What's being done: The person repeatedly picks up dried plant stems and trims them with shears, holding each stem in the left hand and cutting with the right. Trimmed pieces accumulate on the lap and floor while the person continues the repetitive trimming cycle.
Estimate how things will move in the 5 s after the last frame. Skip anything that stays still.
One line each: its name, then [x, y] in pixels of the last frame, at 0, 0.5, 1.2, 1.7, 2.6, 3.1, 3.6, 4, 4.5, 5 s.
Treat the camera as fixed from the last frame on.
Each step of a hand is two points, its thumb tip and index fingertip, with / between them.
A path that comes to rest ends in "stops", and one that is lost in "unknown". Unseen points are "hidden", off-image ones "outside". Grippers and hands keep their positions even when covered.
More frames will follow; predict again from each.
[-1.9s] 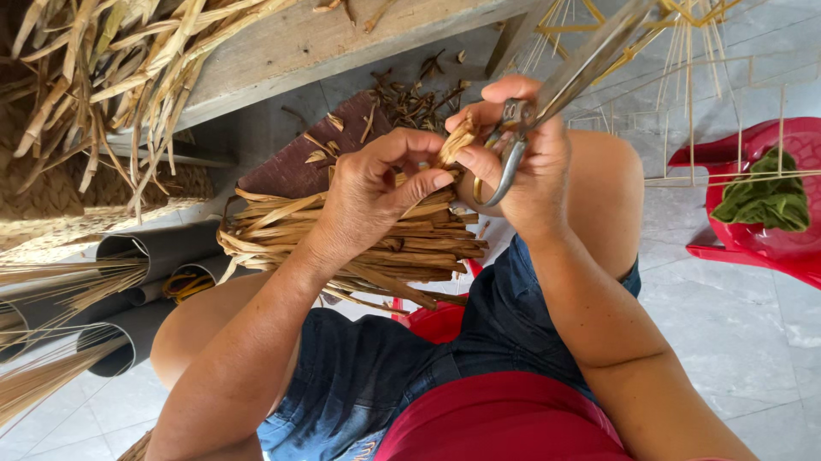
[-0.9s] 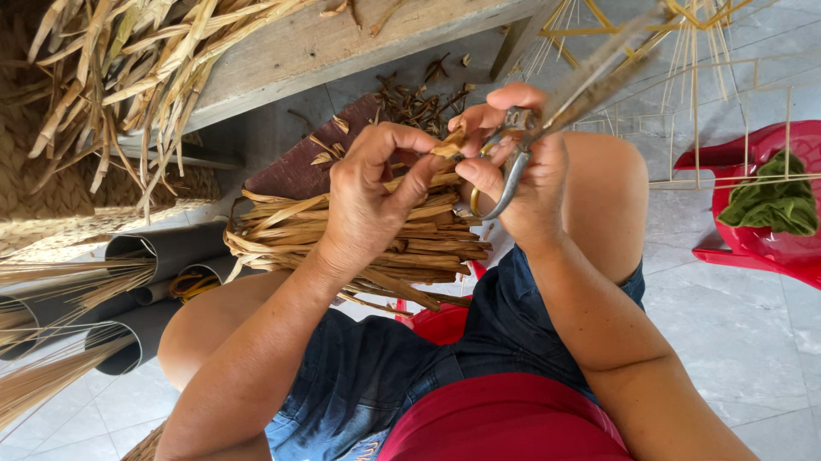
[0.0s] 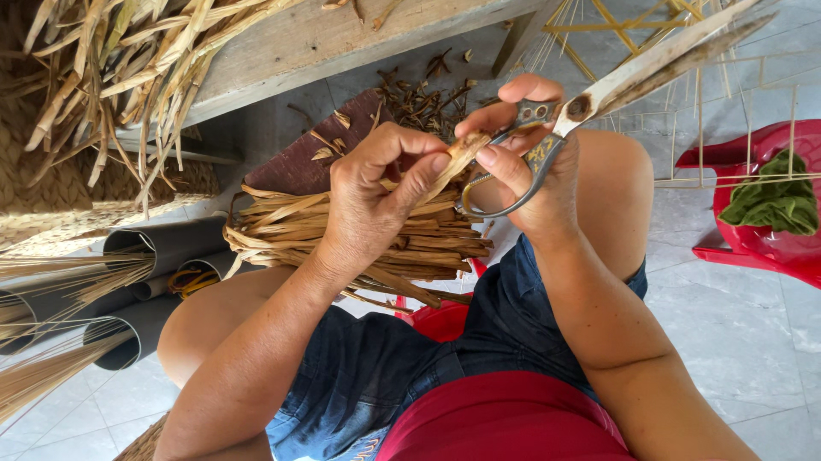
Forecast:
large metal shears: [580, 109] [574, 110] [600, 100] [611, 105] [456, 142] [434, 156] [440, 148] [458, 127] [678, 134] [473, 239]
dried plant stem: [449, 166] [449, 164] [459, 154] [466, 151] [400, 157] [407, 160] [408, 166] [442, 144] [473, 150] [304, 179]
left hand: [445, 160]/[439, 151] [443, 160]/[435, 150] [457, 178]/[455, 156] [455, 177]/[446, 157] [403, 128]/[407, 116] [400, 126]/[398, 119] [408, 126]/[407, 123] [437, 150]/[439, 132] [397, 119]/[436, 136] [124, 23]/[166, 7]
right hand: [482, 154]/[511, 93] [473, 150]/[506, 98] [497, 143]/[529, 88] [497, 142]/[539, 85] [422, 209]/[438, 124] [402, 218]/[421, 131] [417, 201]/[427, 161] [422, 182]/[445, 126] [582, 157]/[590, 120] [467, 279]/[464, 262]

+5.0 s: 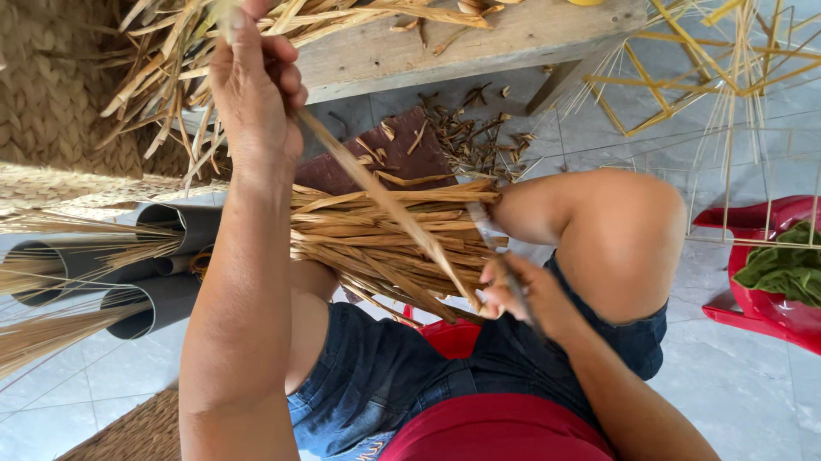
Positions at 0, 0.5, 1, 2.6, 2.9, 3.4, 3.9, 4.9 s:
large metal shears: [500, 259] [541, 212] [550, 185] [466, 121] [538, 114] [623, 85] [602, 110] [614, 130]
dried plant stem: [359, 177] [373, 93] [453, 167] hidden hidden hidden hidden hidden
dried plant stem: hidden hidden hidden hidden hidden [479, 147] [499, 163] [511, 154]
left hand: [243, 15]/[276, 8] [390, 115]/[402, 116] [463, 181]/[447, 176] unknown
right hand: [490, 296]/[488, 279] [506, 258]/[526, 202] [521, 218]/[521, 194] [434, 119]/[446, 94] [513, 139]/[521, 125] [558, 128]/[581, 90] [531, 161]/[551, 116] [523, 161]/[560, 116]

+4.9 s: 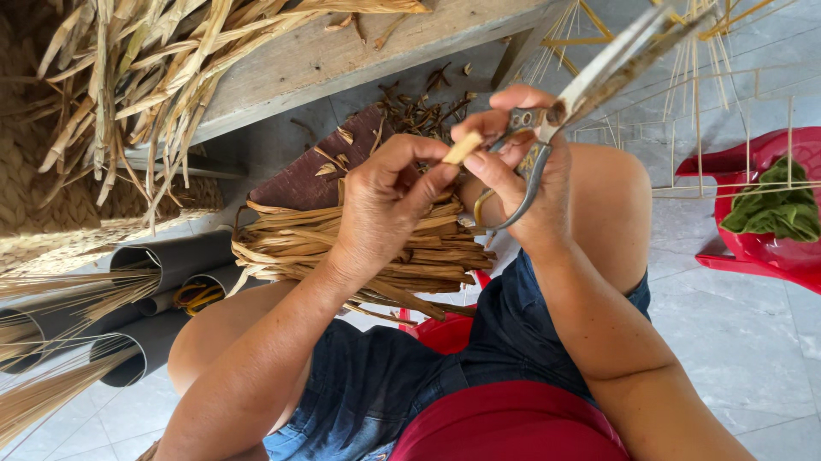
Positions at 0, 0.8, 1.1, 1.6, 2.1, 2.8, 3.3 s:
large metal shears: [557, 115] [436, 162] [442, 158] [482, 137] [659, 173] [439, 313] [461, 197]
dried plant stem: [455, 156] [407, 169] [412, 163] [420, 156] [454, 167] [310, 195] [346, 145]
left hand: [453, 171]/[448, 153] [410, 141]/[407, 141] [416, 140]/[412, 145] [423, 156]/[421, 145] [386, 134]/[434, 149] [126, 49]/[179, 40] [320, 168]/[350, 130]
right hand: [469, 161]/[500, 107] [403, 218]/[421, 146] [413, 206]/[430, 165] [430, 188]/[443, 148] [577, 190]/[586, 161] [447, 341]/[443, 301] [456, 258]/[455, 188]

